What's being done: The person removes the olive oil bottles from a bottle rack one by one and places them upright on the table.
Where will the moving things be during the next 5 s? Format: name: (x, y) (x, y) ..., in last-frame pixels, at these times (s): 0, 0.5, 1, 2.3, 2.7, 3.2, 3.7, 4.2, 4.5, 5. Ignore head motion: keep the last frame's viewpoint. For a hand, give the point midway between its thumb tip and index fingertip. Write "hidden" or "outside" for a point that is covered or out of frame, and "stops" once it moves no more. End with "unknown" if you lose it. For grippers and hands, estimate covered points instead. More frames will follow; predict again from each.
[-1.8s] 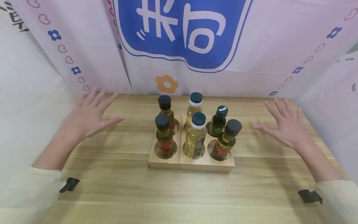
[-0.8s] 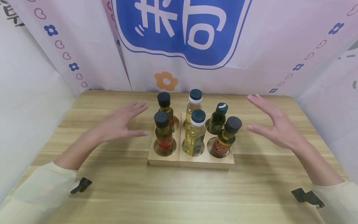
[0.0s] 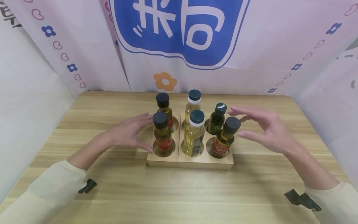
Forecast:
olive oil bottle with red label and black cap: (224, 141) (224, 140) (224, 140) (227, 137) (232, 131) (241, 123) (248, 117) (255, 112) (256, 109) (256, 106)
right hand: (230, 121) (226, 125) (226, 126) (231, 121) (239, 112) (250, 101) (257, 95) (264, 89) (263, 87) (262, 85)

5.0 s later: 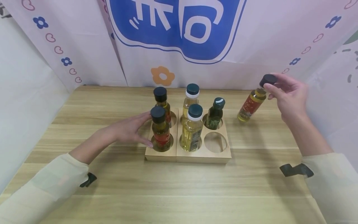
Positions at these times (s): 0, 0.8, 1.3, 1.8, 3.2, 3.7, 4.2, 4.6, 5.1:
right hand: (260, 80) (259, 77) (258, 75) (255, 75) (255, 67) (237, 82) (223, 92) (212, 100) (212, 102)

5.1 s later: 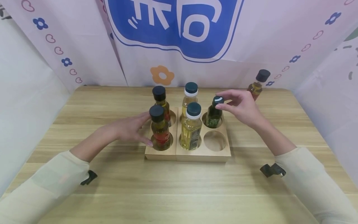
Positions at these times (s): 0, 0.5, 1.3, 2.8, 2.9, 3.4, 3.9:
small dark green olive oil bottle: (214, 113) (214, 113) (214, 113) (217, 107) (218, 105) (221, 100) (219, 95)
right hand: (212, 101) (212, 100) (212, 100) (217, 91) (218, 90) (221, 82) (220, 76)

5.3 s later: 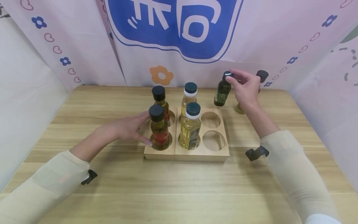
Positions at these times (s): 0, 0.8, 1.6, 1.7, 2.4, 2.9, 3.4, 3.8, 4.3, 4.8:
right hand: (223, 74) (223, 81) (223, 81) (223, 81) (226, 72) (221, 76) (212, 82) (206, 86) (203, 94) (194, 102)

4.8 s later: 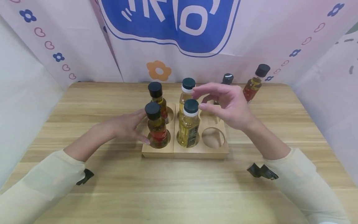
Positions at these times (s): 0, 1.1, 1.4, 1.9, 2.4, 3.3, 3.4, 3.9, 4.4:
clear square olive oil bottle with green cap: (189, 125) (189, 126) (189, 125) (190, 121) (198, 115) (209, 104) (210, 103) (214, 100) (214, 96)
right hand: (192, 99) (186, 108) (187, 107) (193, 99) (200, 88) (212, 78) (213, 76) (216, 73) (216, 69)

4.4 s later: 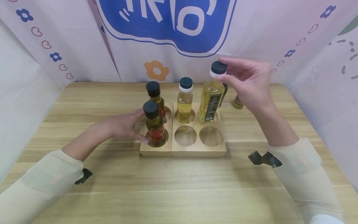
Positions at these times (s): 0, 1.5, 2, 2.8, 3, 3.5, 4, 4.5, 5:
clear square olive oil bottle with green cap: (211, 96) (208, 80) (206, 76) (200, 81) stops
right hand: (213, 69) (209, 54) (207, 51) (198, 59) (197, 61) (197, 62) (196, 61) (197, 61) (200, 61)

